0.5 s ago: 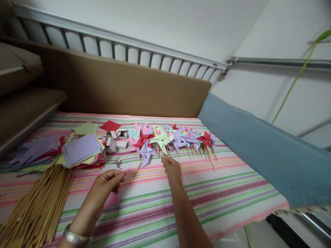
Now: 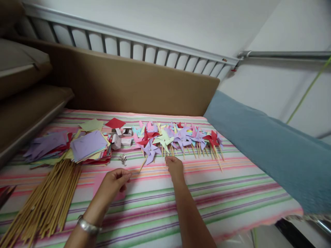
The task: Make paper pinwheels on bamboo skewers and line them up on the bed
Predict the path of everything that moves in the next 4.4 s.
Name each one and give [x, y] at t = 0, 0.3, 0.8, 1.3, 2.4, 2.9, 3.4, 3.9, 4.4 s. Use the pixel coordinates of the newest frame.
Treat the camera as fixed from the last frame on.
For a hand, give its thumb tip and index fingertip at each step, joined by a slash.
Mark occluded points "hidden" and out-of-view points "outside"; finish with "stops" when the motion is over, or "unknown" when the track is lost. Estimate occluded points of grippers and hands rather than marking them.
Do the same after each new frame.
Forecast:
lavender paper pinwheel on skewer: [151, 151] [151, 151] [151, 151] [148, 150] [147, 144] stops
pink paper square with diagonal cuts: [109, 186] [109, 186] [109, 186] [109, 186] [109, 186] [109, 186] [104, 190] [101, 190] [101, 190]
left hand: [133, 173]/[130, 179] [135, 173]/[131, 179] [132, 177]/[128, 181] [135, 176]/[132, 179] [100, 163]/[100, 165] [87, 163]/[88, 163] [104, 180]/[109, 177] [107, 180]/[110, 179] [116, 179]/[113, 183]
right hand: [167, 156]/[166, 158] [154, 162]/[153, 166] [140, 164]/[141, 170] [142, 168]/[141, 174] [146, 162]/[147, 164] [124, 178]/[123, 175] [124, 177]/[124, 172] [119, 179]/[120, 174] [114, 185]/[113, 177]

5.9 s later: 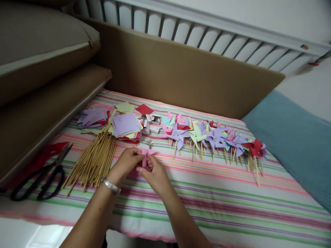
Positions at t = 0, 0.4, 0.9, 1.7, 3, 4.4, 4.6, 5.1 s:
pink paper square with diagonal cuts: [146, 157] [152, 160] [158, 161] [156, 154] [163, 153] [153, 148] [151, 147] [153, 148]
left hand: [146, 155]/[142, 158] [146, 149]/[143, 149] [158, 152]/[159, 154] [155, 149]/[157, 148] [157, 152]/[157, 154] [152, 147]/[153, 144] [150, 147]/[152, 143] [155, 148]/[155, 145]
right hand: [138, 168]/[142, 156] [156, 160]/[155, 154] [163, 161]/[161, 150] [165, 155]/[166, 147] [173, 153]/[173, 149] [165, 161]/[159, 161] [163, 162]/[157, 159] [162, 160]/[158, 160]

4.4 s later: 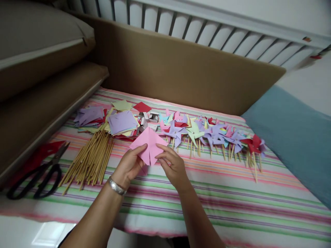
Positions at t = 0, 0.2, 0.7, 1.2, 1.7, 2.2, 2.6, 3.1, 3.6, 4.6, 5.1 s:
pink paper square with diagonal cuts: [149, 145] [147, 145] [149, 146] [151, 148] [151, 148] [160, 160] [160, 161] [163, 151] [158, 151] [152, 148] [154, 149]
left hand: [148, 145]/[149, 141] [146, 144]/[148, 140] [151, 145]/[151, 143] [155, 148]/[156, 146] [157, 150]/[156, 150] [159, 162]/[157, 163] [161, 161]/[159, 161] [161, 153]/[161, 152] [158, 152]/[157, 149] [154, 150]/[151, 150] [157, 151]/[156, 150]
right hand: [161, 158]/[155, 158] [159, 159]/[152, 156] [158, 157]/[154, 157] [158, 153]/[158, 155] [159, 152]/[158, 156] [164, 157]/[163, 150] [161, 160]/[162, 147] [166, 151]/[170, 140] [163, 150]/[167, 141] [156, 156]/[155, 159] [156, 154]/[159, 159]

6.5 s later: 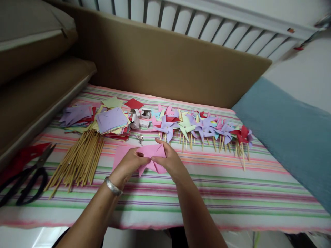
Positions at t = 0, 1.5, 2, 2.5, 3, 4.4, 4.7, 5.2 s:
pink paper square with diagonal cuts: [152, 157] [140, 144] [145, 145] [150, 147] [148, 148] [153, 160] [157, 152] [153, 151]
left hand: [153, 159]/[151, 155] [138, 143]/[136, 140] [145, 147]/[142, 145] [150, 149]/[148, 147] [147, 150]/[145, 149] [154, 160]/[151, 158] [153, 151]/[153, 149] [152, 151]/[151, 149]
right hand: [153, 157]/[155, 140] [150, 154]/[143, 149] [147, 151]/[147, 153] [151, 148]/[151, 152] [149, 149]/[150, 153] [154, 158]/[156, 139] [159, 150]/[164, 137] [154, 148]/[160, 137]

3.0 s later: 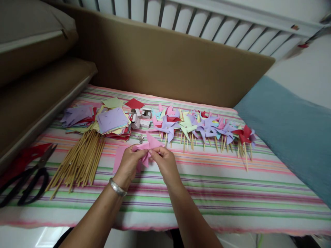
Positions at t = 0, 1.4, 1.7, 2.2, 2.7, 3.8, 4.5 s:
pink paper square with diagonal cuts: [149, 148] [153, 161] [158, 153] [153, 152] [143, 147] [149, 151] [139, 148]
left hand: [148, 150]/[146, 150] [155, 161]/[152, 158] [154, 151]/[154, 149] [152, 151]/[152, 149] [141, 145]/[140, 144] [151, 152]/[150, 150] [139, 147]/[138, 146]
right hand: [150, 150]/[150, 153] [155, 158]/[157, 139] [159, 151]/[165, 137] [155, 149]/[161, 137] [154, 156]/[147, 148] [151, 151]/[153, 156] [151, 147]/[152, 145]

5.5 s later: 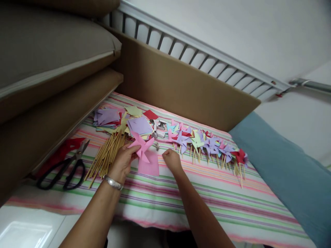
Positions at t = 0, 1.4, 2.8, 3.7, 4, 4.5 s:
pink paper square with diagonal cuts: [142, 147] [179, 155] [177, 156] [179, 160] stops
left hand: [142, 146]/[141, 144] [180, 155]/[178, 154] [180, 158]/[179, 160] stops
right hand: [166, 155]/[163, 156] [185, 158]/[183, 158] [180, 159]/[180, 159] [180, 160]/[181, 161] [180, 160]/[181, 161] [181, 160]/[182, 158]

